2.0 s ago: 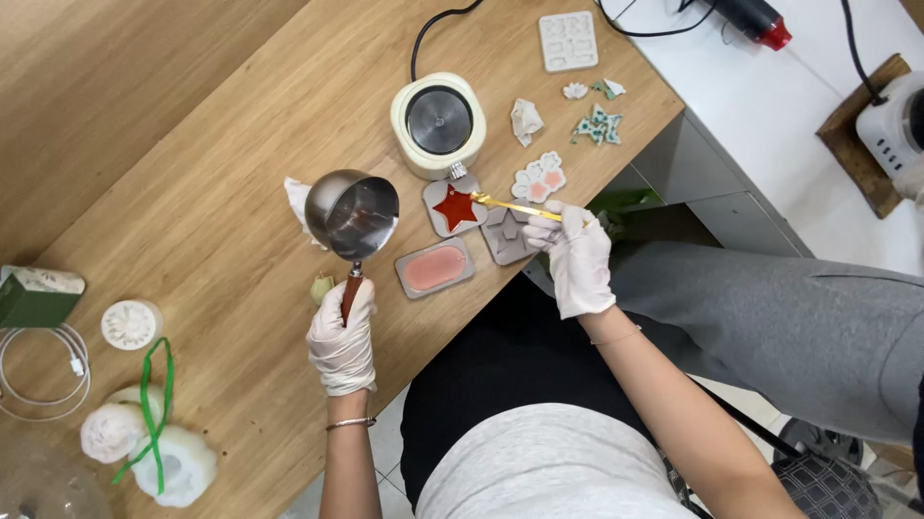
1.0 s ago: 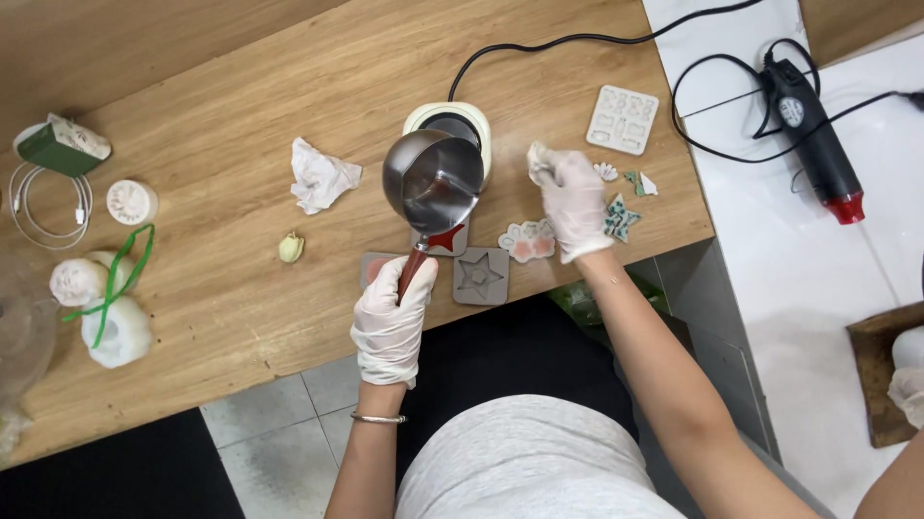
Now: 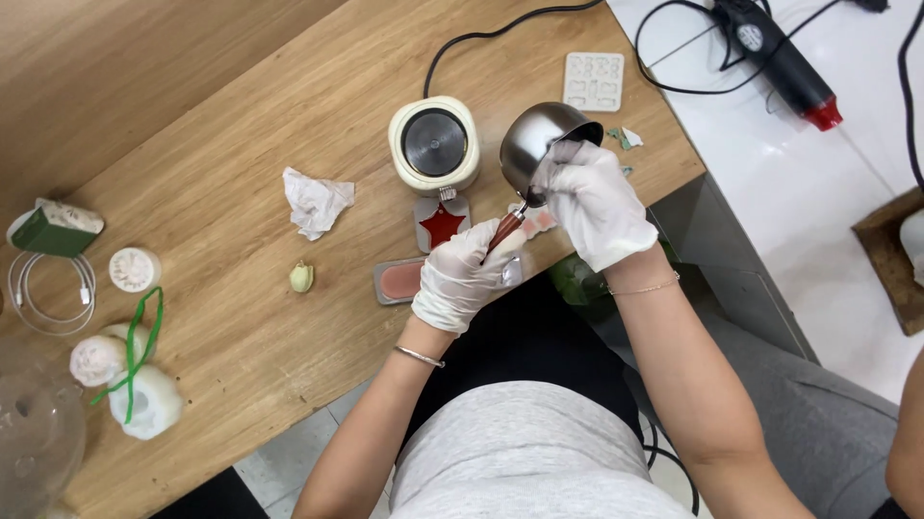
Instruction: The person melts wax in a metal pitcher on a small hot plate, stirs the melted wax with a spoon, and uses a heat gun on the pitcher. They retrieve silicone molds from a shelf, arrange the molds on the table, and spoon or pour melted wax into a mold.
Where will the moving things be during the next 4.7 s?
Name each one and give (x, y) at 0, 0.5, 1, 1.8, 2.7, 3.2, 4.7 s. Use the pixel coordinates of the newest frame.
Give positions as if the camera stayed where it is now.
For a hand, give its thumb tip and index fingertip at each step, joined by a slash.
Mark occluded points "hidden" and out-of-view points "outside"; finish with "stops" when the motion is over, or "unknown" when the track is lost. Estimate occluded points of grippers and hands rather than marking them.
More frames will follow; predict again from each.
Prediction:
small steel pot with wooden handle: (547, 147) (573, 165) (586, 164) (567, 164) (569, 178) (587, 159) (570, 148)
small crumpled tissue: (560, 156) (683, 207) (662, 174) (640, 166) (596, 153) (615, 141) (728, 185)
left hand: (521, 238)/(515, 221) (529, 236)/(531, 239) (546, 236)/(547, 239) (537, 236)/(536, 237) (552, 256)/(548, 264) (564, 250)/(557, 248) (546, 235)/(544, 247)
right hand: (545, 184)/(538, 169) (690, 216)/(689, 195) (671, 177)/(674, 174) (659, 154)/(662, 155) (585, 158)/(584, 153) (615, 158)/(603, 148) (761, 185)/(769, 161)

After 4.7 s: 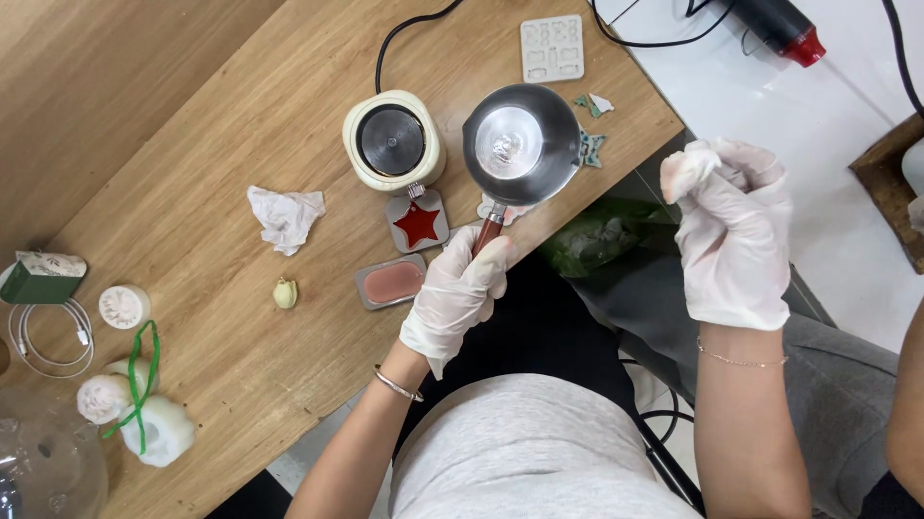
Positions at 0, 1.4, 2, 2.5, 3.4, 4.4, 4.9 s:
small steel pot with wooden handle: (521, 146) (539, 161) (523, 137) (506, 91) (651, 121) (833, 164) (861, 184)
small crumpled tissue: (687, 172) (537, 176) (545, 124) (608, 104) (637, 206) (644, 97) (644, 97)
left hand: (505, 241)/(509, 250) (519, 246)/(504, 242) (514, 213)/(501, 199) (490, 184)/(499, 196) (610, 214)/(602, 213) (595, 241)/(593, 225) (609, 239)/(609, 220)
right hand: (721, 169)/(729, 142) (530, 199)/(523, 192) (549, 125)/(544, 117) (624, 99)/(610, 101) (651, 205)/(627, 168) (785, 195)/(791, 193) (876, 214)/(883, 209)

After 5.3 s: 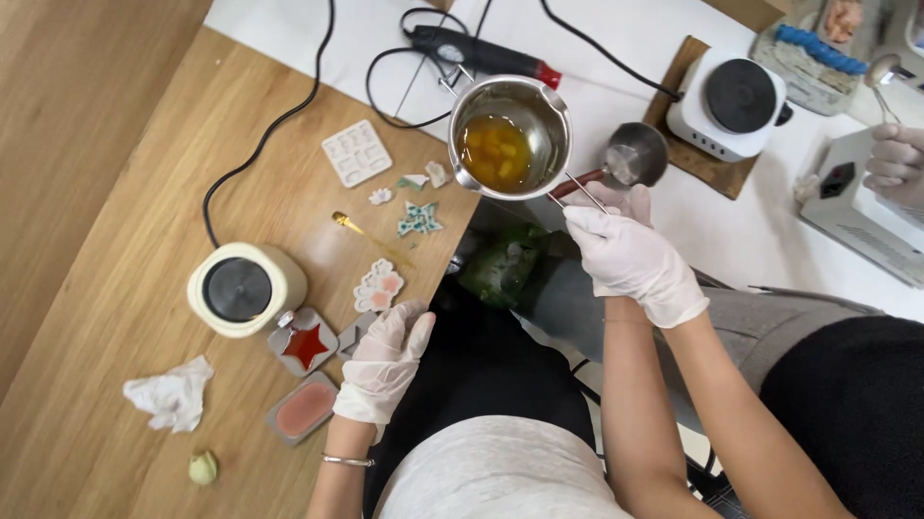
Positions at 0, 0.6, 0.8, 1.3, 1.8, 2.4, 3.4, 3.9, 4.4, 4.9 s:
steel wax pitcher with wire handle: (508, 137) (429, 195) (401, 204) (267, 206) (202, 287) (193, 275) stops
gray mold with pink oval wax: (305, 408) (305, 408) (305, 408) (305, 408) (305, 408) (305, 408) (301, 387) (266, 431) (240, 450) (240, 450)
empty gray star mold: (357, 337) (357, 337) (357, 337) (357, 337) (357, 337) (357, 337) (356, 335) (368, 336) (373, 322) (373, 322)
left hand: (430, 323)/(420, 309) (388, 358)/(396, 343) (381, 374)/(386, 357) (342, 421)/(343, 400) (302, 471)/(305, 453) (307, 448)/(303, 431) (271, 418)/(278, 422) (241, 459)/(247, 460) (186, 470)/(203, 461) (237, 350)/(252, 332)
right hand: (641, 209)/(615, 201) (511, 247)/(484, 231) (469, 258)/(437, 264) (303, 310)/(291, 298) (243, 369)/(230, 362) (285, 306)/(297, 321) (382, 332)/(388, 329) (387, 325)/(395, 325) (334, 300)/(331, 288) (300, 298)/(291, 284)

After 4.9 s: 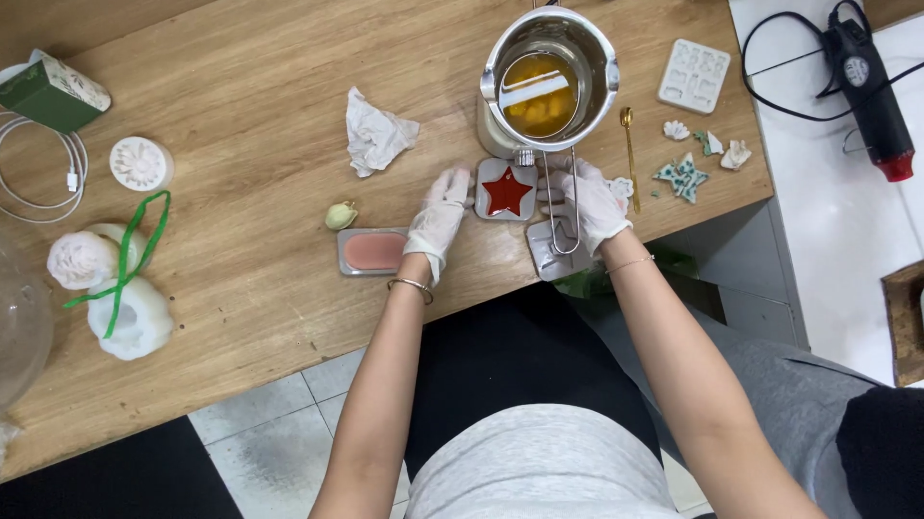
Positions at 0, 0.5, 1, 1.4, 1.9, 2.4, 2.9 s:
gray mold with red star wax: (505, 192) (507, 185) (507, 189) (506, 189) (506, 190) (496, 195) (480, 205)
left hand: (465, 173)/(467, 171) (479, 198)/(479, 186) (481, 202)/(481, 189) (480, 201)/(478, 189) (479, 204)/(477, 192) (471, 210)/(468, 196) (453, 218)/(452, 204)
right hand: (556, 179)/(545, 163) (529, 166)/(535, 161) (521, 161)/(523, 153) (562, 160)/(564, 168) (546, 166)/(541, 170) (532, 170)/(530, 172) (515, 180)/(513, 184)

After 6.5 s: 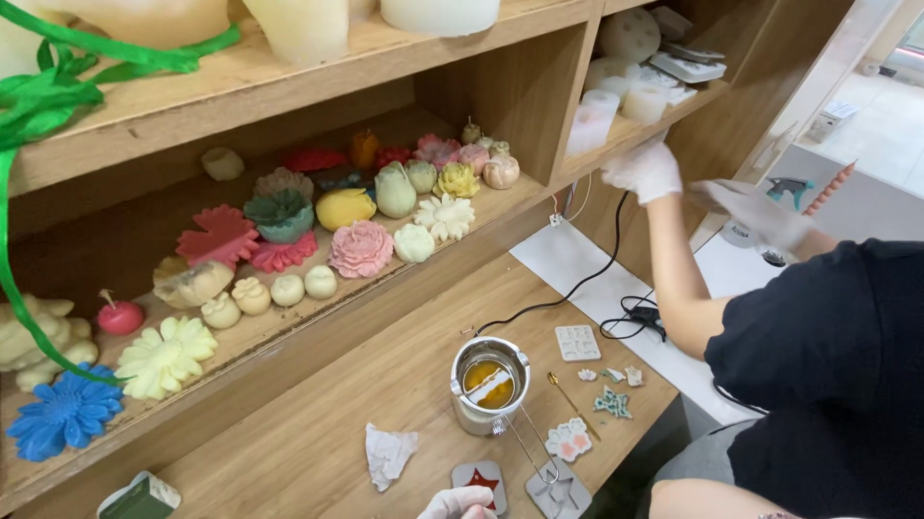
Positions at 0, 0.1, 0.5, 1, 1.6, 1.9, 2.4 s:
flat white patterned mold: (687, 66) (687, 66) (687, 66) (687, 66) (687, 66) (687, 66) (700, 95)
right hand: (662, 501)/(660, 460) (691, 464)/(690, 422) (812, 286)/(800, 249) (766, 169)/(747, 172) (734, 72)/(736, 55) (731, 49)/(729, 48) (700, 86)/(710, 65)

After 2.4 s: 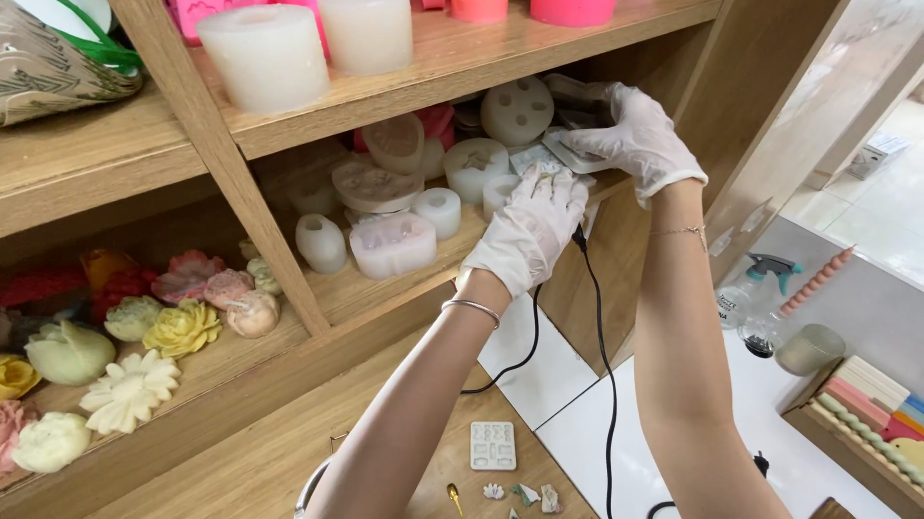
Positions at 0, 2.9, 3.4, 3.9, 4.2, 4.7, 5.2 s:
gray square mold with square center: hidden (530, 106) (529, 88) (531, 246) (479, 493) outside outside
flat white patterned mold: (580, 150) (532, 152) (532, 152) hidden hidden hidden hidden
right hand: (567, 143)/(596, 103) (394, 126)/(412, 77) (535, 102)/(551, 74) (578, 261)/(565, 241) outside/(500, 487) outside outside

